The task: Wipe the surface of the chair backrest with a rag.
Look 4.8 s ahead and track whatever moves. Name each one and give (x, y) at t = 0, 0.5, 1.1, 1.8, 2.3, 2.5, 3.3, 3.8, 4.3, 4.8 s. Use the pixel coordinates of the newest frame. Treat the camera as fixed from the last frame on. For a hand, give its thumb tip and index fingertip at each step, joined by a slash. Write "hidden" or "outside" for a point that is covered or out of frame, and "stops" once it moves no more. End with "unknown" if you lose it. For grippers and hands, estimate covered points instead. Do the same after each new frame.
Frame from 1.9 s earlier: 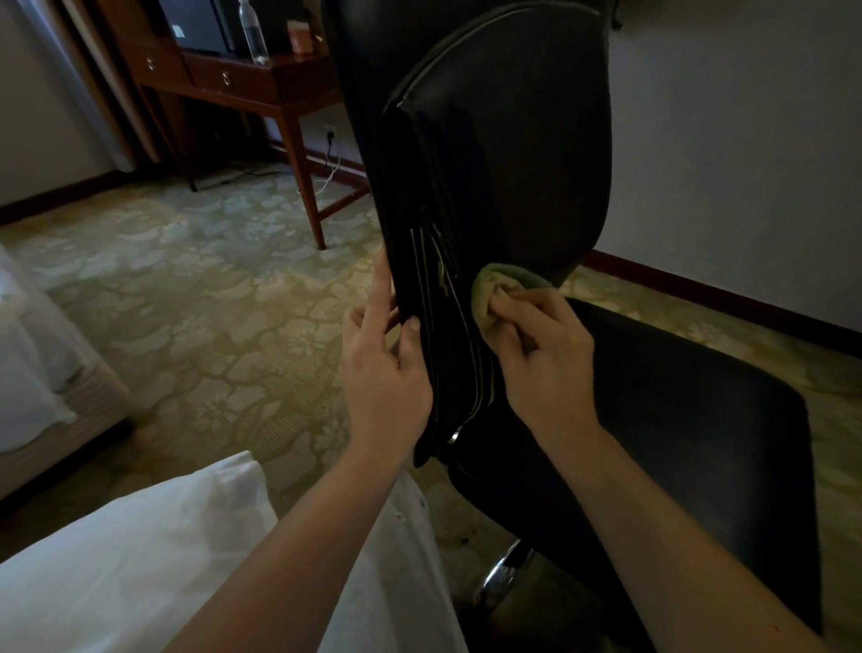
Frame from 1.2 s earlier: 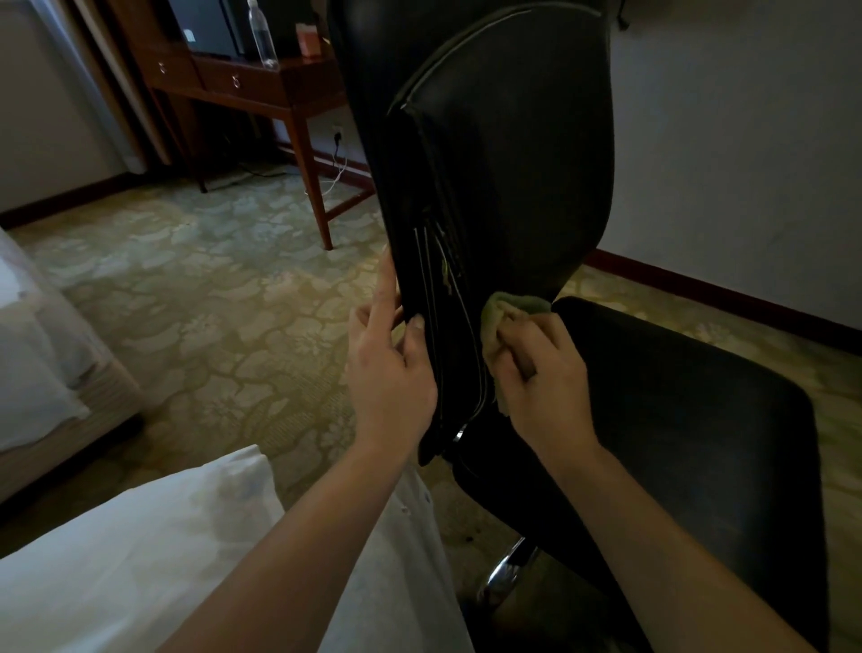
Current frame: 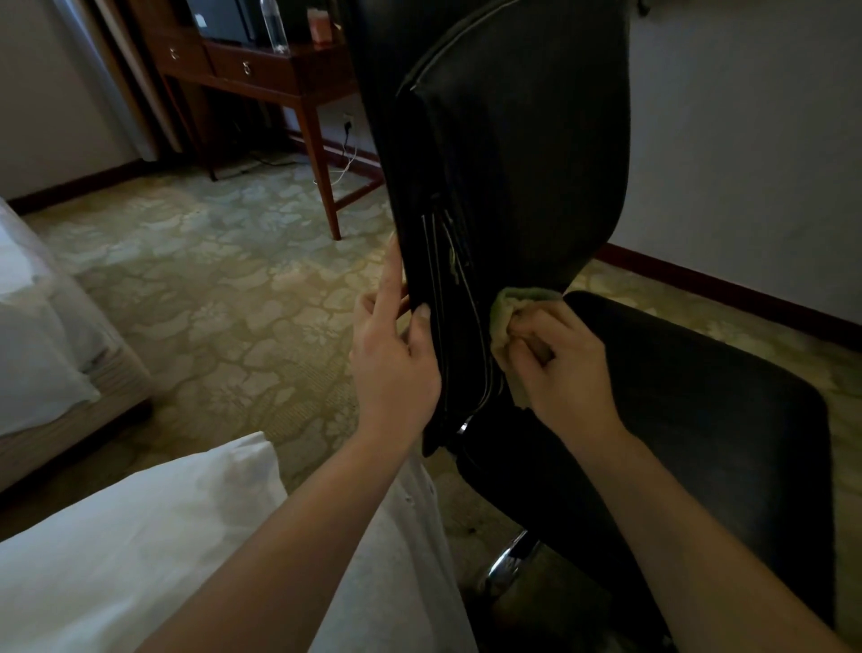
green rag: (513, 316) (521, 290) (516, 305) (515, 334) (528, 359) (513, 384) (503, 428) (469, 441) (535, 356) (483, 198)
left hand: (421, 301)/(391, 230) (422, 315)/(396, 253) (422, 337)/(403, 273) (423, 336)/(399, 276) (423, 341)/(402, 282) (426, 343)/(404, 283) (427, 342)/(404, 284) (429, 340)/(404, 282) (427, 343)/(403, 280) (408, 257)/(392, 194)
right hand: (516, 340)/(502, 339) (522, 313)/(511, 300) (520, 328)/(510, 324) (515, 353)/(505, 348) (529, 371)/(525, 362) (512, 401)/(505, 404) (511, 425)/(508, 422) (485, 430)/(485, 429) (536, 342)/(541, 326) (487, 204)/(484, 177)

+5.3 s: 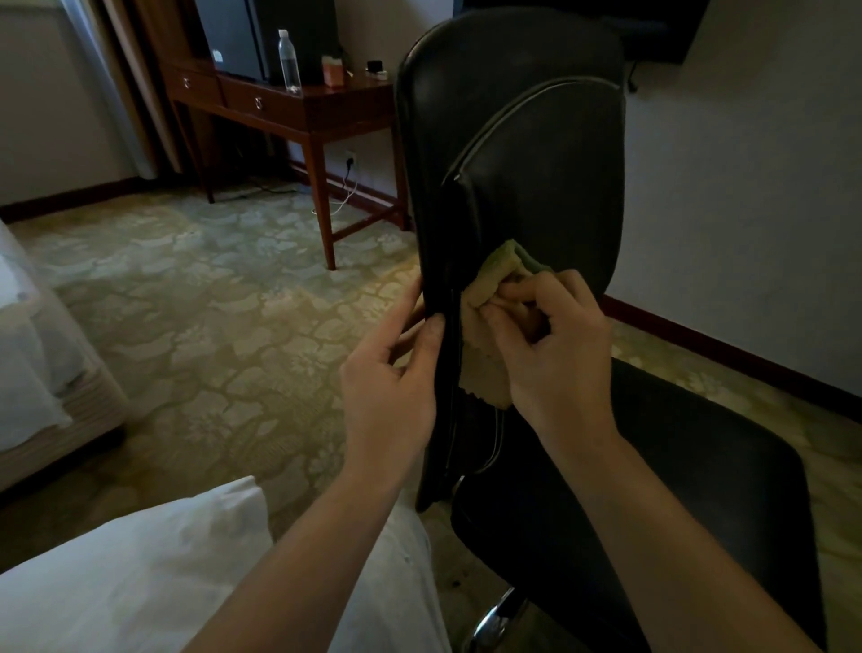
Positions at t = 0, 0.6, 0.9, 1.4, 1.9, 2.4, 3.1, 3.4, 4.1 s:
green rag: (493, 307) (517, 309) (499, 275) (527, 297) (498, 305) (509, 331) (508, 327) (521, 345) (513, 346)
right hand: (489, 308)/(492, 298) (535, 298)/(543, 273) (477, 302)/(499, 257) (552, 275)/(543, 262) (485, 319)/(494, 296) (493, 354)/(499, 337) (492, 353)/(498, 333) (517, 350)/(526, 326) (501, 363)/(506, 339)

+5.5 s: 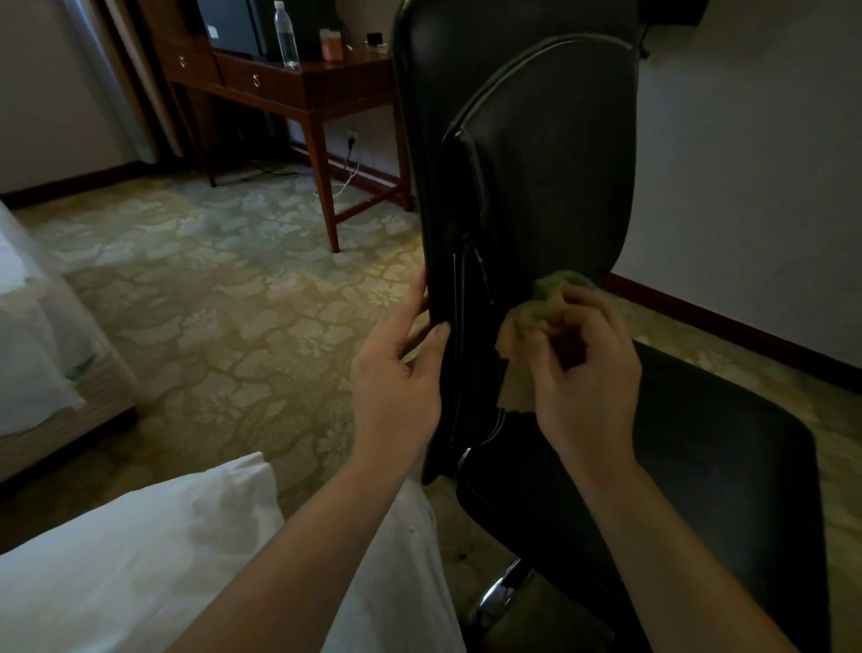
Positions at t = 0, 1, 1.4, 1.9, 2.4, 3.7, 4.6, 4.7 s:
green rag: (528, 327) (512, 331) (506, 333) (514, 358) (514, 355) (533, 363) (522, 401) (524, 421)
right hand: (526, 329)/(536, 308) (501, 347)/(505, 337) (505, 334)/(508, 323) (514, 353)/(517, 346) (505, 362)/(509, 353) (526, 358)/(531, 354) (510, 401)/(518, 403) (510, 420)/(522, 422)

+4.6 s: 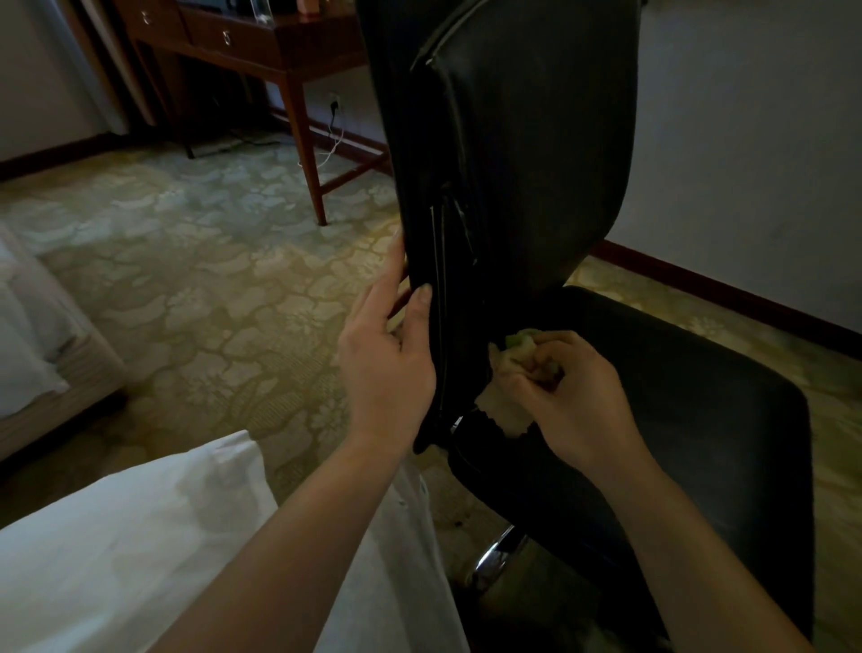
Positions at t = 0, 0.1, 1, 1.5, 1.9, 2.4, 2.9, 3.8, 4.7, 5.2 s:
green rag: (512, 370) (514, 392) (504, 367) (500, 379) (513, 348) (498, 347) (489, 390) (493, 345) (497, 407) (499, 385)
left hand: (418, 288)/(394, 229) (417, 289)/(394, 228) (417, 289)/(391, 229) (417, 290)/(393, 229) (423, 348)/(404, 274) (422, 343)/(403, 278) (422, 341)/(405, 278) (424, 348)/(404, 284) (424, 365)/(407, 307) (425, 364)/(412, 306)
right hand: (499, 371)/(508, 373) (499, 391)/(512, 392) (491, 377)/(497, 365) (485, 385)/(494, 379) (502, 362)/(512, 343) (485, 373)/(484, 337) (487, 413)/(481, 392) (493, 362)/(494, 338) (495, 430)/(492, 410) (500, 401)/(497, 386)

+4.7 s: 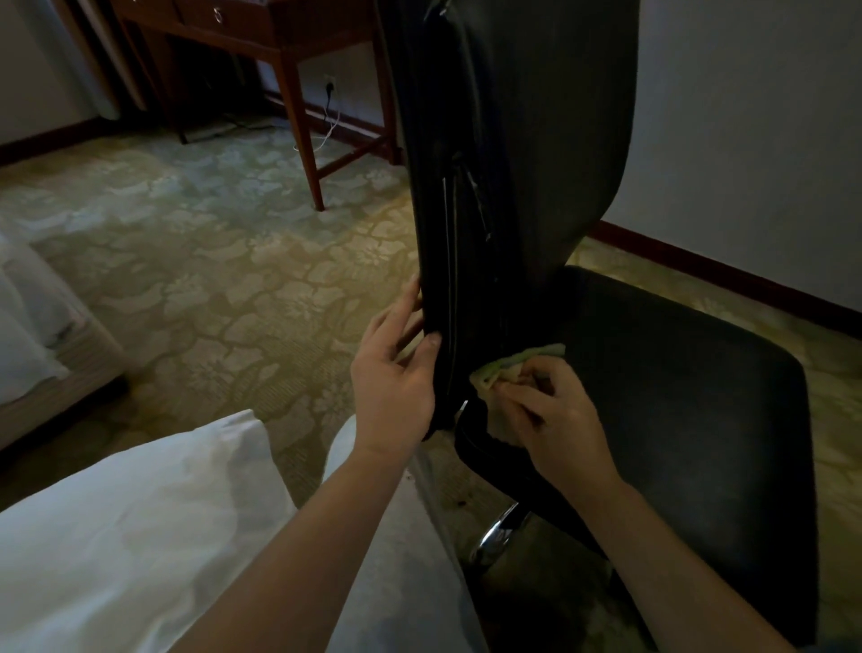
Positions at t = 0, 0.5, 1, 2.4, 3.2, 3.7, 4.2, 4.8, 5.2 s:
green rag: (504, 380) (506, 356) (502, 343) (488, 406) (501, 345) (498, 388) (484, 408) (489, 393) (456, 426)
right hand: (502, 402)/(499, 382) (507, 373)/(504, 357) (507, 358)/(502, 340) (493, 414)/(494, 398) (511, 351)/(510, 340) (502, 399)/(504, 385) (489, 412)/(488, 402) (501, 394)/(499, 385) (464, 417)/(463, 412)

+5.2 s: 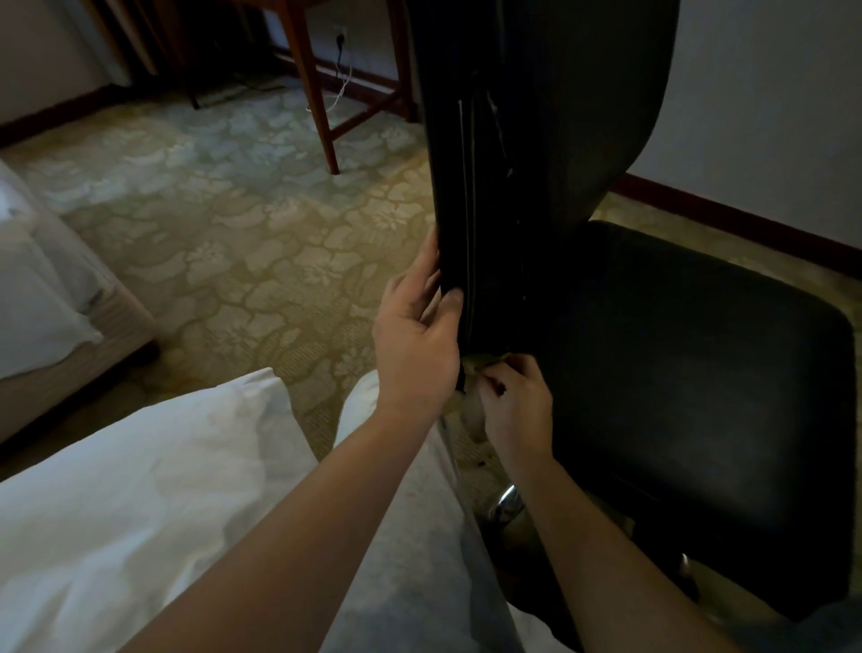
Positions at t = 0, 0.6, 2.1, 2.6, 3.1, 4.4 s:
green rag: (475, 384) (553, 267) (496, 101) (502, 162) (501, 103) (513, 131)
left hand: (452, 295)/(432, 230) (435, 196)/(422, 124) (423, 102)/(424, 35) (439, 122)/(419, 54) (431, 117)/(428, 42) (420, 139)/(419, 53)
right hand: (483, 375)/(482, 371) (576, 255)/(583, 218) (509, 145)/(487, 109) (494, 202)/(501, 197) (487, 149)/(484, 111) (498, 195)/(480, 124)

